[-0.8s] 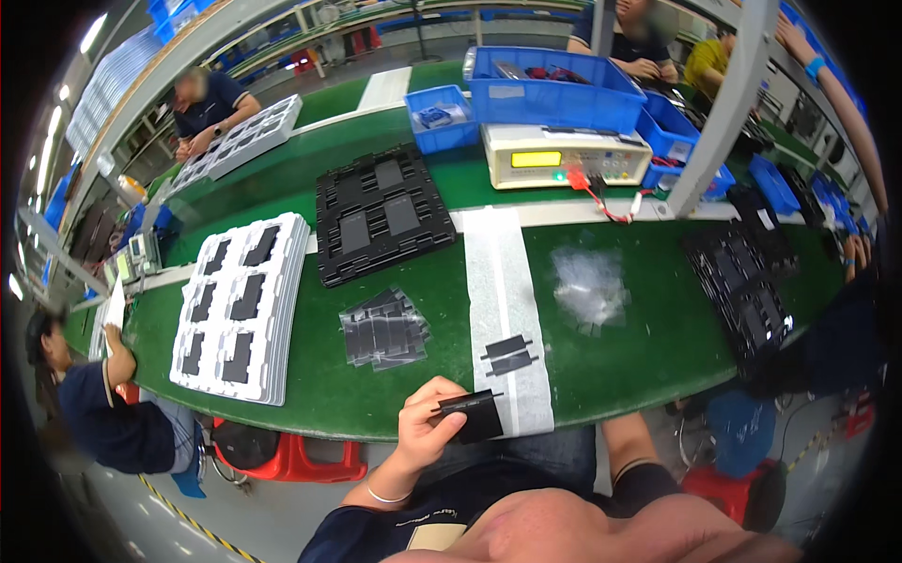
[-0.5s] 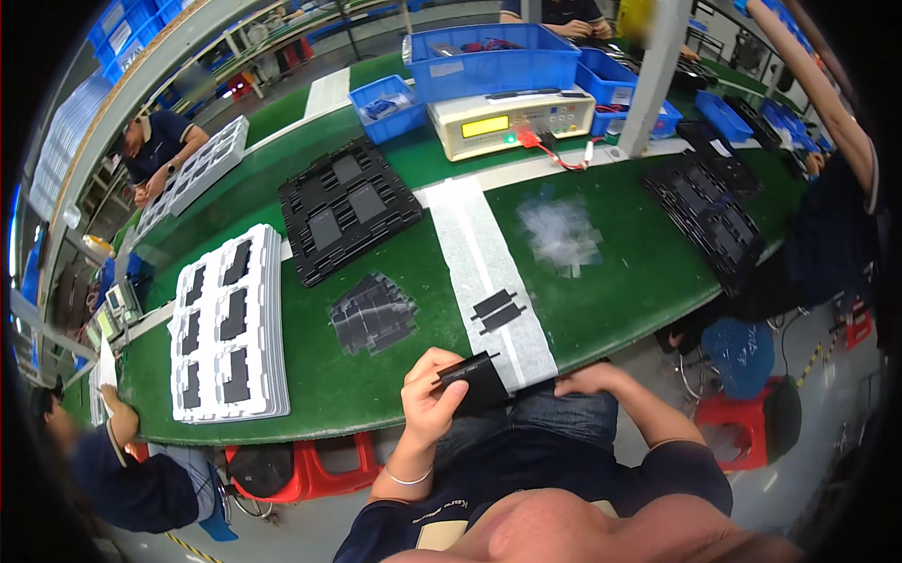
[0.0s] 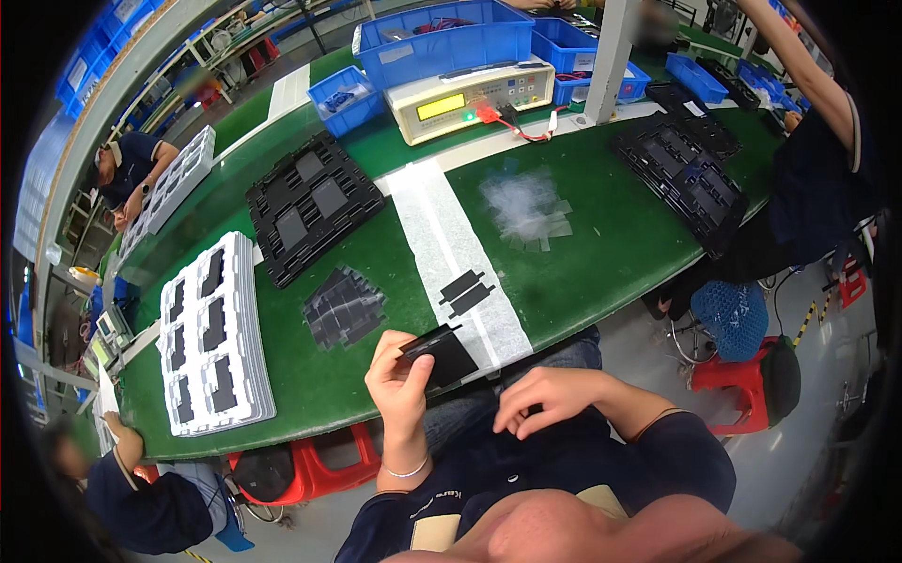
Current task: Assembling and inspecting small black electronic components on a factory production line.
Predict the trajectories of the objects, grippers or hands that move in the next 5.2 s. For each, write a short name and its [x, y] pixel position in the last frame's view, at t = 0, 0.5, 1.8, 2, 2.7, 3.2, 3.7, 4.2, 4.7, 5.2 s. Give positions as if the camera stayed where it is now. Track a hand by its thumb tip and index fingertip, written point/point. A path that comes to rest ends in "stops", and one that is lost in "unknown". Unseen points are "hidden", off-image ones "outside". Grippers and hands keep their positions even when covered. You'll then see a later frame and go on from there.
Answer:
flat black rectangular battery: [441, 358] [486, 337] [459, 353] [461, 348] [461, 334] [467, 329] [467, 344] [460, 345] stops
left hand: [432, 356]/[425, 351] [467, 343]/[460, 329] [460, 357]/[462, 347] [470, 355]/[469, 329] [458, 337]/[461, 332] [462, 352]/[482, 336] [461, 357]/[483, 351] [447, 359]/[475, 353] [464, 363]/[479, 360] [462, 360]/[476, 355]
right hand: [518, 427]/[504, 416] [488, 344]/[492, 332] [484, 352]/[486, 331] [485, 346]/[484, 328] [485, 343]/[479, 308] [476, 327]/[461, 306] [474, 340]/[450, 305] [473, 366]/[459, 314] [475, 302]/[474, 320] [469, 325]/[466, 314]

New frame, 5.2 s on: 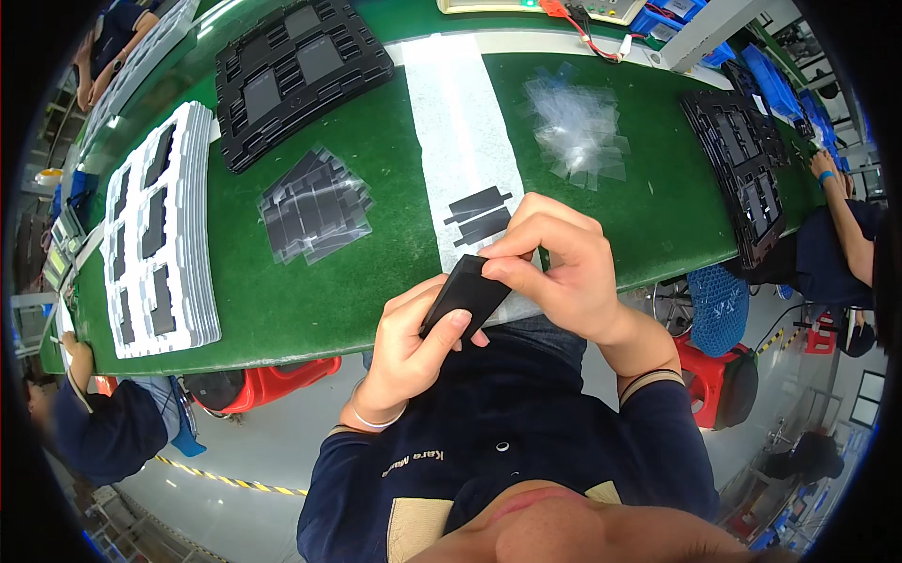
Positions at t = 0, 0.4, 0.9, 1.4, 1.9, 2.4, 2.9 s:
flat black rectangular battery: [468, 297] [453, 297] [452, 296] [453, 301] [478, 318] [462, 301] [329, 215]
left hand: [465, 309]/[481, 301] [440, 310]/[469, 300] [442, 311]/[469, 298] [439, 319]/[470, 283] [480, 331]/[494, 327] [455, 320]/[483, 279] [335, 220]/[331, 206]
right hand: [489, 270]/[488, 253] [529, 235]/[492, 270] [496, 266]/[500, 259] [493, 273]/[477, 259] [483, 297]/[479, 284] [553, 246]/[474, 233] [499, 299]/[497, 291]

